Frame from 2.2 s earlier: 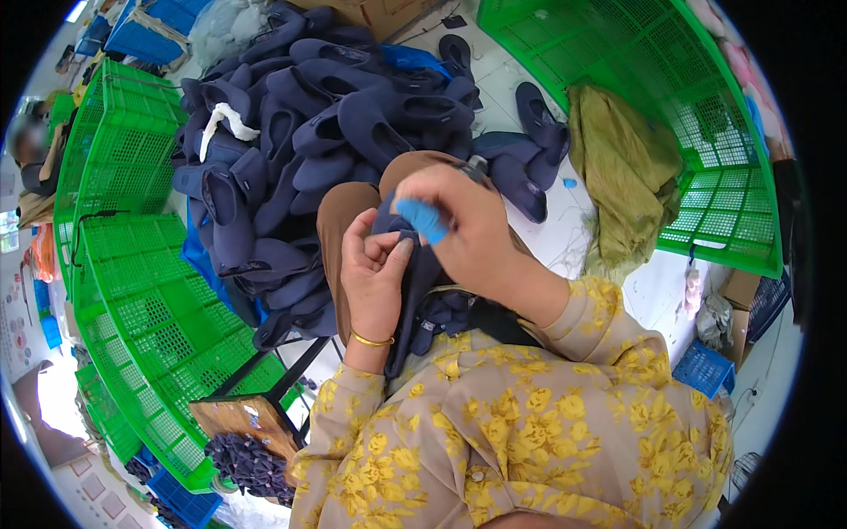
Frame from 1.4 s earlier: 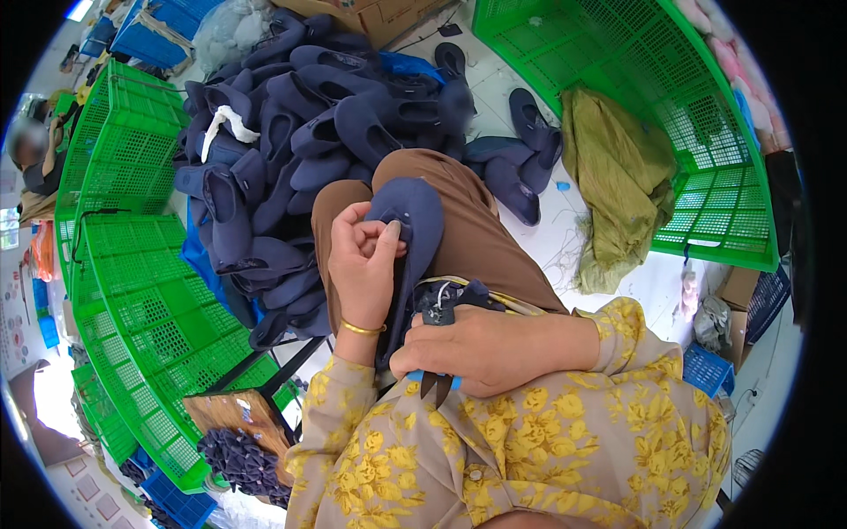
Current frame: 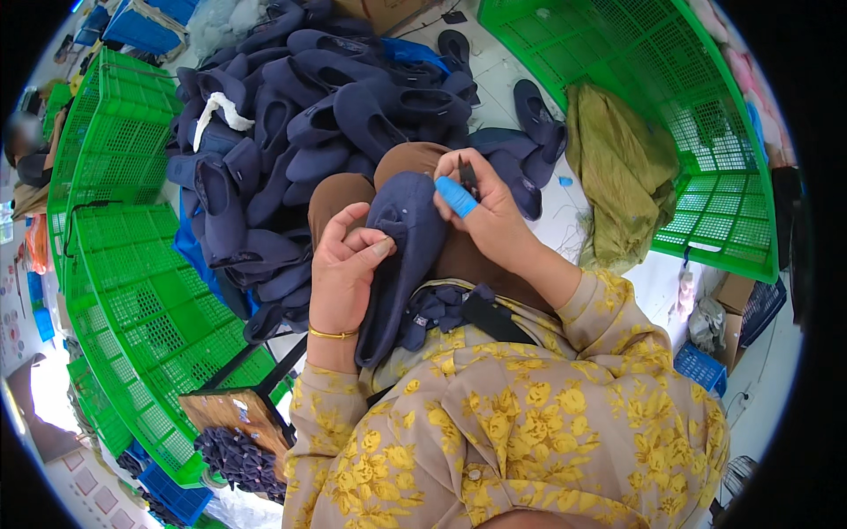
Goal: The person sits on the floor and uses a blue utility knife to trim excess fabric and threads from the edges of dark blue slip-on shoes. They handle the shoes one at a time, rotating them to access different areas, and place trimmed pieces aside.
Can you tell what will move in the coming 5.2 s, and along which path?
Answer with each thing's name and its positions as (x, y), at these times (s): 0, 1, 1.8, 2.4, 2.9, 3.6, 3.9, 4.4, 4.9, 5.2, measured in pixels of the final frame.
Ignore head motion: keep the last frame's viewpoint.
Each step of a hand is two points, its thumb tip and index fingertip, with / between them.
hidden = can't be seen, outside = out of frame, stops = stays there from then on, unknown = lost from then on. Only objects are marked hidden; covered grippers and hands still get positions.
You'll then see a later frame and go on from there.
navy slip-on shoe: (400, 264) (417, 254) (401, 271) (391, 266) (387, 267) (278, 294) (87, 427) hidden hidden hidden
black thread snips: (467, 179) (507, 263) (466, 207) (432, 214) (437, 213) (505, 182) (518, 180) (605, 174) (539, 195) (482, 176)
left hand: (383, 244)/(368, 206) (410, 228)/(381, 210) (407, 252)/(381, 208) (341, 274)/(348, 268) (326, 317)/(339, 313) (240, 323)/(215, 316) (100, 474)/(97, 475) (322, 258)/(312, 245) (340, 228)/(329, 220) (344, 222)/(339, 222)
right hand: (438, 189)/(437, 186) (471, 302)/(461, 281) (450, 251)/(447, 236) (419, 240)/(407, 208) (424, 231)/(414, 212) (490, 188)/(484, 176) (504, 181)/(499, 171) (588, 167)/(585, 163) (528, 197)/(528, 193) (468, 189)/(468, 185)

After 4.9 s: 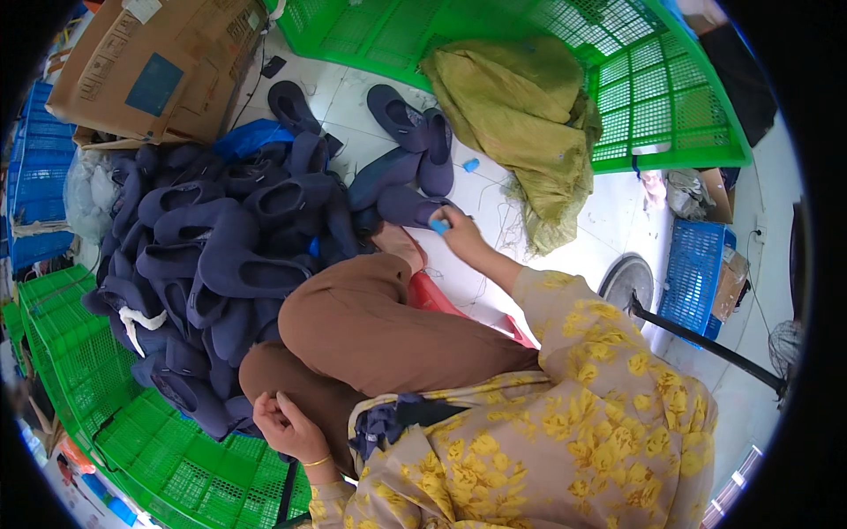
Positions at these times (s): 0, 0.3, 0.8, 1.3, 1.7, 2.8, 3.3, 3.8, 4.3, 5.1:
black thread snips: (446, 216) (383, 221) (391, 200) (483, 218) (472, 259) (461, 240) (463, 243) (458, 276) (470, 256) (506, 250)
dark blue thread spool: (367, 221) (367, 221) (369, 210) (402, 243) (387, 298) (435, 257) (436, 254) (440, 265) (446, 256) (459, 256)
left hand: (279, 396)/(268, 394) (278, 391)/(275, 393) (280, 385)/(280, 389) (287, 313)/(265, 280) (400, 329)/(350, 287) (397, 308)/(394, 304) (419, 304)/(416, 307) (423, 300)/(423, 298) (426, 300)/(425, 296) (439, 311)/(442, 307)
right hand: (436, 225)/(435, 220) (377, 244)/(375, 239) (393, 226)/(380, 219) (456, 240)/(435, 219) (437, 296)/(423, 237) (432, 271)/(431, 244) (452, 265)/(437, 244) (425, 292)/(436, 264) (444, 271)/(449, 251) (482, 256)/(482, 241)

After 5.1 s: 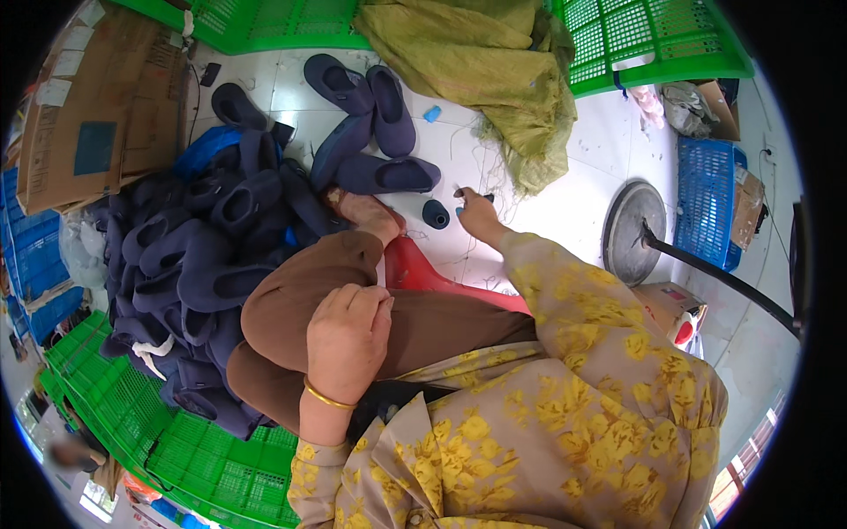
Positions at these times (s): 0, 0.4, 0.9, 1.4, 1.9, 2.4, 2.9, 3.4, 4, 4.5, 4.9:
black thread snips: (486, 198) (438, 297) (486, 129) (494, 61) (283, 508) (242, 425) (187, 425) (240, 527) (172, 127) (315, 73) (351, 69)
left hand: (384, 301)/(384, 297) (343, 380)/(339, 376) outside outside (278, 522)/(279, 514) (359, 445)/(364, 443) (394, 425)/(399, 424) (317, 460)/(281, 454) (278, 494)/(285, 492) (270, 508)/(270, 505) (270, 516)/(270, 515)
right hand: (460, 210)/(458, 193) (406, 339)/(409, 327) (452, 136)/(473, 140) (481, 66)/(485, 52) (291, 521)/(290, 509) (249, 434)/(255, 432) (195, 431)/(201, 426) (249, 526)/(264, 515) (166, 157)/(187, 159) (299, 88)/(316, 89) (344, 85)/(354, 78)

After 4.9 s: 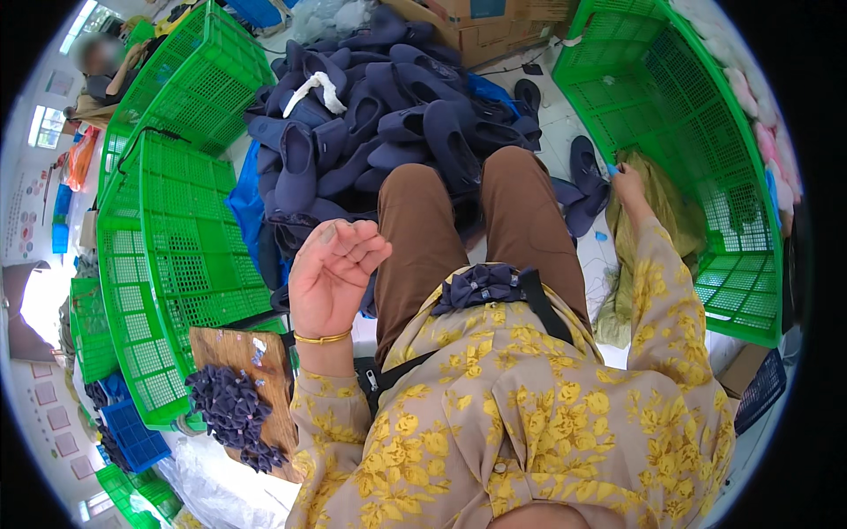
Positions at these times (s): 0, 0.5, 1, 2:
black thread snips: (619, 168) (632, 243) (533, 401) (483, 263)
left hand: (320, 236)/(342, 230) (323, 228)/(340, 222) (337, 237)/(353, 238) (431, 267)/(439, 262)
right hand: (610, 169)/(614, 173) (608, 269)/(595, 253) (553, 459)/(554, 443) (471, 277)/(460, 262)

